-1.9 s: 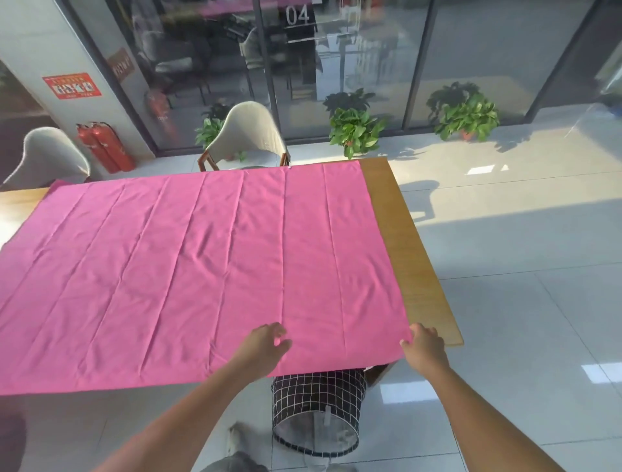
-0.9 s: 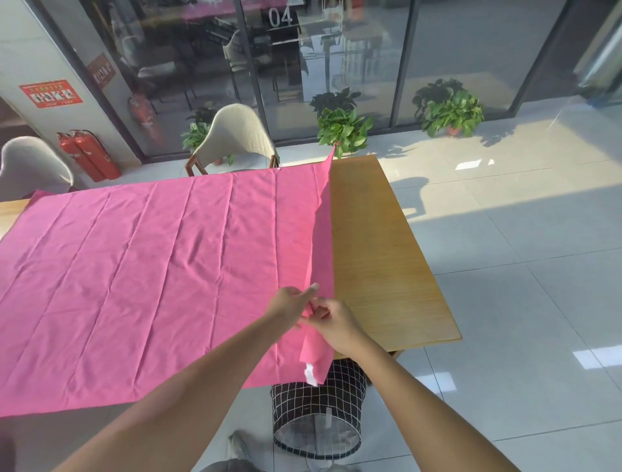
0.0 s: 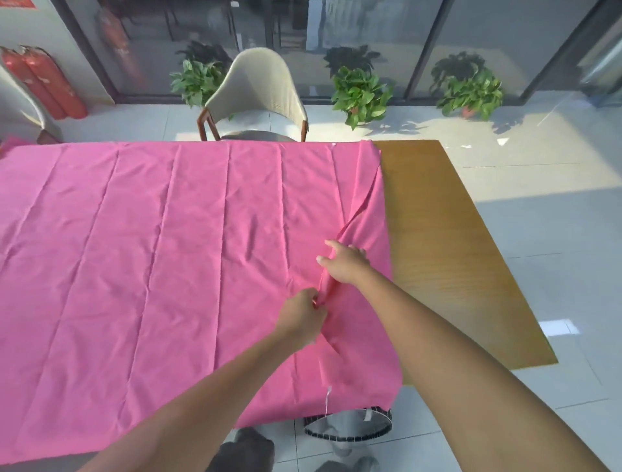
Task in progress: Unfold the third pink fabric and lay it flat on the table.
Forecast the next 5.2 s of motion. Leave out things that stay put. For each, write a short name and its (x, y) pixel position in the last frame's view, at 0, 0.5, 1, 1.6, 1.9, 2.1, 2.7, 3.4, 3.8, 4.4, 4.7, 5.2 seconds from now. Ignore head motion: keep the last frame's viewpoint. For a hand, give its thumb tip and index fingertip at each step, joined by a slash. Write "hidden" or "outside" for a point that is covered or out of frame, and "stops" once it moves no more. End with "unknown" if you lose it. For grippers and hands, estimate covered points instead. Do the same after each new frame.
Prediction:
large pink fabric sheet: (199, 282) (187, 273) (202, 269) (214, 265) (215, 260) (202, 258) (136, 277) (38, 306) outside outside (8, 277) (14, 276)
left hand: (318, 308)/(319, 312) (298, 303)/(289, 306) (303, 284)/(298, 295) (325, 264)/(321, 259) (316, 262)/(330, 242) (303, 266)/(310, 235) (204, 277)/(195, 231) outside outside outside outside outside
right hand: (322, 258)/(328, 241) (337, 244)/(337, 227) (335, 226)/(339, 219) (350, 197)/(339, 190) (337, 182)/(331, 170) (322, 174)/(319, 153) (219, 166)/(212, 138) (19, 205)/(11, 162) outside outside outside outside

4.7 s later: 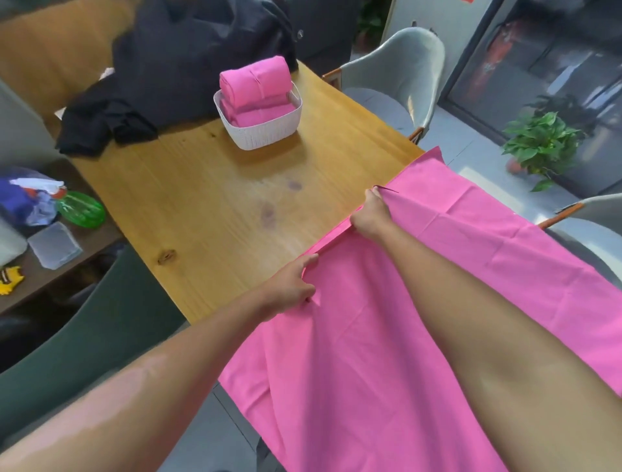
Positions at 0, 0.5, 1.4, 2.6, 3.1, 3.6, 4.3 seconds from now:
large pink fabric sheet: (408, 326) (399, 315) (396, 311) (369, 348) (370, 347) (382, 343) (392, 325)
left hand: (305, 291)/(316, 255) (289, 285)/(302, 254) (266, 301)/(247, 307) (220, 311)/(205, 316) (212, 296)/(203, 300) (229, 299)/(235, 289) (260, 293)/(249, 257)
right hand: (360, 215)/(371, 193) (346, 218)/(357, 196) (329, 238)/(339, 213) (267, 387)/(289, 367) (274, 415)/(300, 383) (303, 443)/(331, 410) (361, 295)/(364, 279)

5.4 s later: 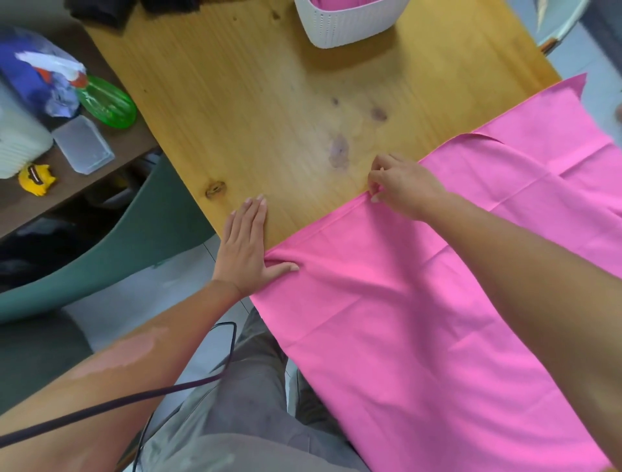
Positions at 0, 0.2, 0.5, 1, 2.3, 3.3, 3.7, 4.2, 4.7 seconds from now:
large pink fabric sheet: (457, 287) (459, 285) (453, 287) (480, 277) (479, 272) (511, 278) (520, 281) (531, 280) (514, 286)
left hand: (301, 263)/(261, 202) (299, 262)/(261, 203) (294, 254)/(260, 203) (382, 207)/(372, 166) (403, 200)/(386, 155) (471, 188)/(477, 149) (471, 187)/(476, 149) (474, 186)/(474, 150) (473, 188)/(465, 161)
right hand: (376, 197)/(376, 192) (378, 187)/(379, 182) (379, 177)/(383, 172) (479, 152)/(482, 137) (498, 126)/(500, 130) (568, 201)/(580, 195) (563, 215)/(574, 217) (564, 244)/(595, 244) (572, 224)/(575, 228)

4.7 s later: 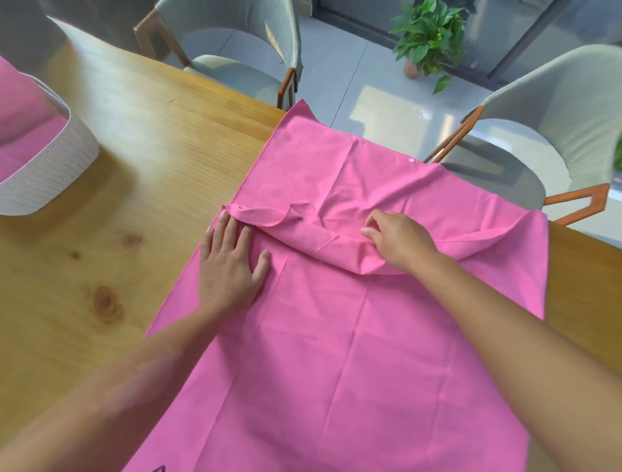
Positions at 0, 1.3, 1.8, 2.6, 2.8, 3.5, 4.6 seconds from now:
large pink fabric sheet: (355, 316) (343, 278) (337, 273) (346, 279) (347, 279) (346, 286) (364, 281)
left hand: (264, 251)/(246, 228) (263, 253)/(247, 214) (264, 254)/(249, 215) (265, 253)/(251, 215) (254, 233)/(243, 205) (292, 224)/(290, 197) (372, 137)/(368, 135)
right hand: (364, 230)/(372, 229) (311, 117)/(316, 118) (306, 114)/(309, 117) (315, 122)/(321, 126) (313, 118)/(319, 122) (384, 150)/(394, 162) (521, 209)/(524, 211)

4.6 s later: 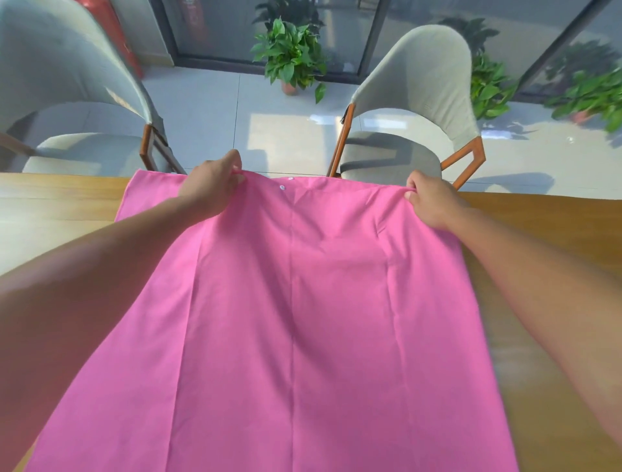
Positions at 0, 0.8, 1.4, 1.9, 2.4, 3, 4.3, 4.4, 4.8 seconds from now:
large pink fabric sheet: (292, 326) (289, 324) (290, 416) (292, 471) outside outside outside outside outside
left hand: (239, 173)/(234, 172) (228, 185)/(222, 164) (248, 448)/(231, 403) outside outside outside outside outside outside
right hand: (410, 191)/(413, 192) (411, 198)/(421, 177) (429, 383)/(445, 345) outside outside outside outside outside outside

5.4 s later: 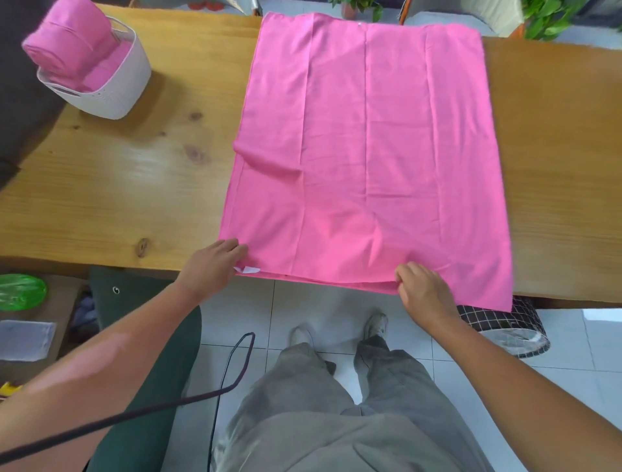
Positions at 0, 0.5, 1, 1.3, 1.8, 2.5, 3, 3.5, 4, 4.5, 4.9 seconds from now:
large pink fabric sheet: (366, 156) (367, 156) (365, 157) (364, 155) (365, 142) (346, 143) (336, 141) (345, 139) stops
left hand: (227, 267)/(235, 262) (198, 272)/(222, 261) (201, 278)/(223, 259) (235, 266)/(226, 261) (229, 198)/(223, 198) (229, 192)/(223, 192) (223, 193)/(220, 193) (248, 188)/(240, 183) (264, 180)/(236, 172) (271, 167)/(241, 158) (270, 130)/(250, 116)
right hand: (411, 292)/(406, 287) (406, 299)/(404, 294) (400, 293)/(399, 291) (404, 277)/(398, 273) (365, 209)/(358, 206) (248, 131)/(237, 132) (241, 136)/(242, 135) (266, 108)/(267, 98) (298, 96)/(303, 97) (297, 75)/(302, 75) (321, 64)/(326, 57)

